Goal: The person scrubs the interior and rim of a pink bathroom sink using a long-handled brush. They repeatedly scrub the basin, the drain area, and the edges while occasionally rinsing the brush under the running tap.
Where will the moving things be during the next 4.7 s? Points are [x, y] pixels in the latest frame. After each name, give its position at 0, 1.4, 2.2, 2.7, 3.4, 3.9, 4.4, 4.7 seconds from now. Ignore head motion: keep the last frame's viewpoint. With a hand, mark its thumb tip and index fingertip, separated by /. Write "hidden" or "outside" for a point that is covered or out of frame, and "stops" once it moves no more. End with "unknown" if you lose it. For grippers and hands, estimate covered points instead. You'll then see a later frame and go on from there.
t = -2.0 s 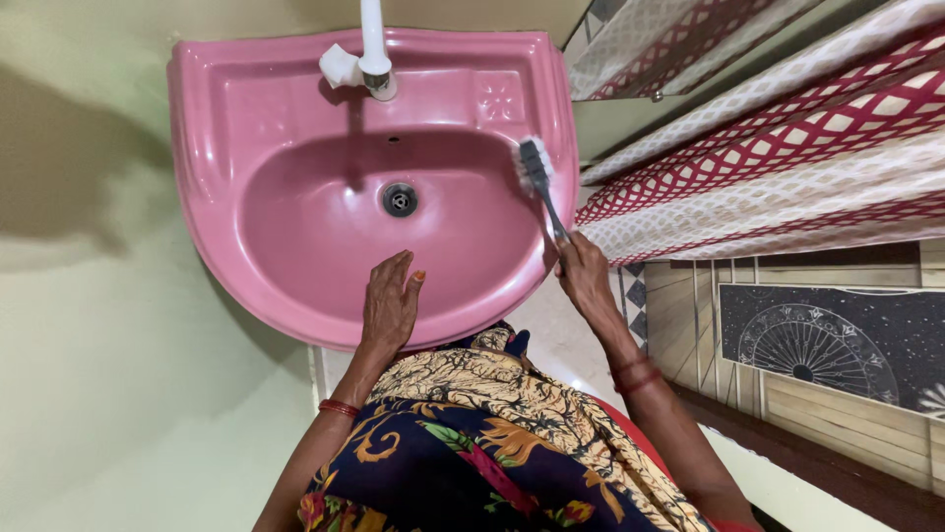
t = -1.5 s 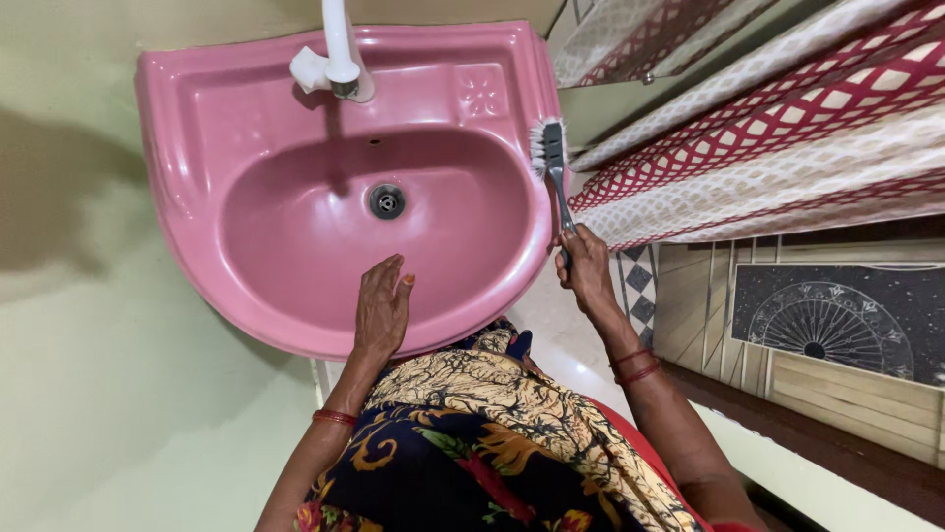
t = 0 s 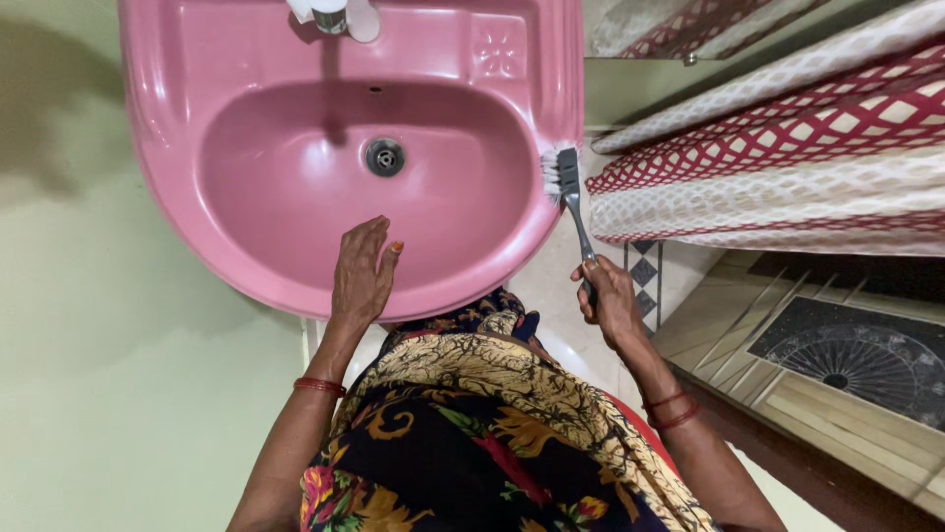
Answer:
grey long-handled scrub brush: [576, 214] [548, 293] [333, 288] [320, 262] [312, 277] [267, 261] [325, 285] [327, 293]
left hand: [399, 243]/[387, 223] [402, 311]/[404, 284] [317, 295]/[288, 264] [294, 265]/[254, 229] [299, 290]/[251, 255] [253, 267]/[203, 237] [306, 301]/[259, 277] [312, 310]/[259, 289]
right hand: [589, 264]/[576, 282] [578, 340]/[577, 363] [382, 306]/[389, 312] [383, 287]/[366, 284] [375, 302]/[365, 301] [304, 280]/[319, 286] [394, 310]/[379, 305] [383, 313]/[385, 311]

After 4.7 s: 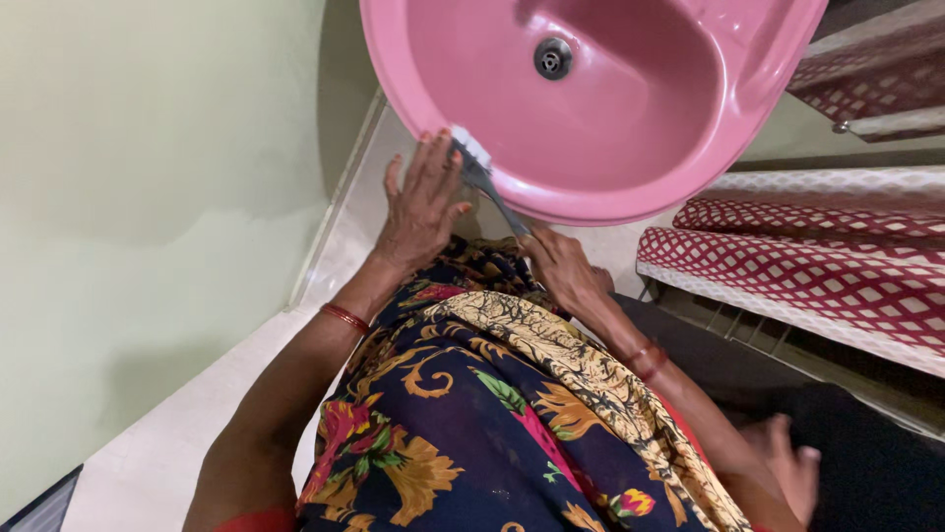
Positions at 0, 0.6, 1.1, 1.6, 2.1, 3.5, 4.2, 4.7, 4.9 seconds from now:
grey long-handled scrub brush: [492, 192] [490, 187] [549, 226] [651, 257] [689, 252] [760, 216] [729, 241] [632, 243] [645, 241]
left hand: [466, 201]/[456, 154] [460, 200]/[460, 153] [512, 223]/[522, 180] [610, 252]/[645, 210] [651, 247]/[693, 201] [758, 210]/[780, 162] [711, 238]/[742, 187] [602, 253]/[621, 197] [620, 249]/[632, 193]
right hand: [531, 239]/[519, 236] [535, 248]/[526, 231] [575, 272]/[569, 278] [664, 306]/[653, 321] [698, 300]/[676, 318] [747, 256]/[723, 269] [726, 287]/[704, 303] [647, 299]/[635, 317] [659, 300]/[653, 309]

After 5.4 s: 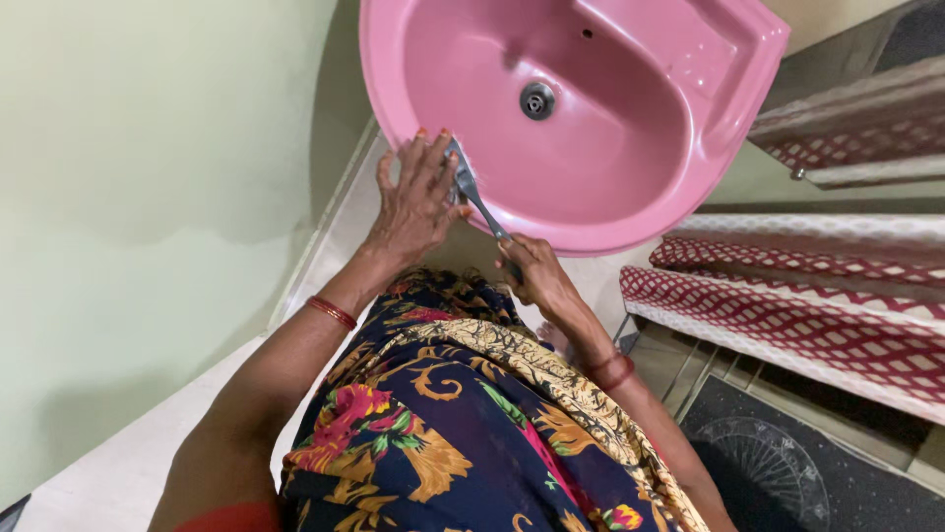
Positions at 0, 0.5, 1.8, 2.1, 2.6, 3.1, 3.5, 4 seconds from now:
grey long-handled scrub brush: [477, 202] [436, 119] outside [596, 16] [612, 43] [565, 28] [705, 106] [731, 135]
left hand: [467, 208]/[456, 150] [426, 114]/[409, 64] [435, 56]/[382, 17] [439, 54]/[386, 21] [445, 56]/[392, 21] [453, 52]/[398, 16] [453, 55]/[396, 19] [456, 56]/[403, 15]
right hand: [508, 243]/[505, 268] [463, 151]/[459, 176] [499, 71]/[488, 93] [594, 72]/[575, 97] [605, 112]/[601, 109] [567, 90]/[553, 114] [683, 149]/[669, 160] [713, 165]/[698, 180]

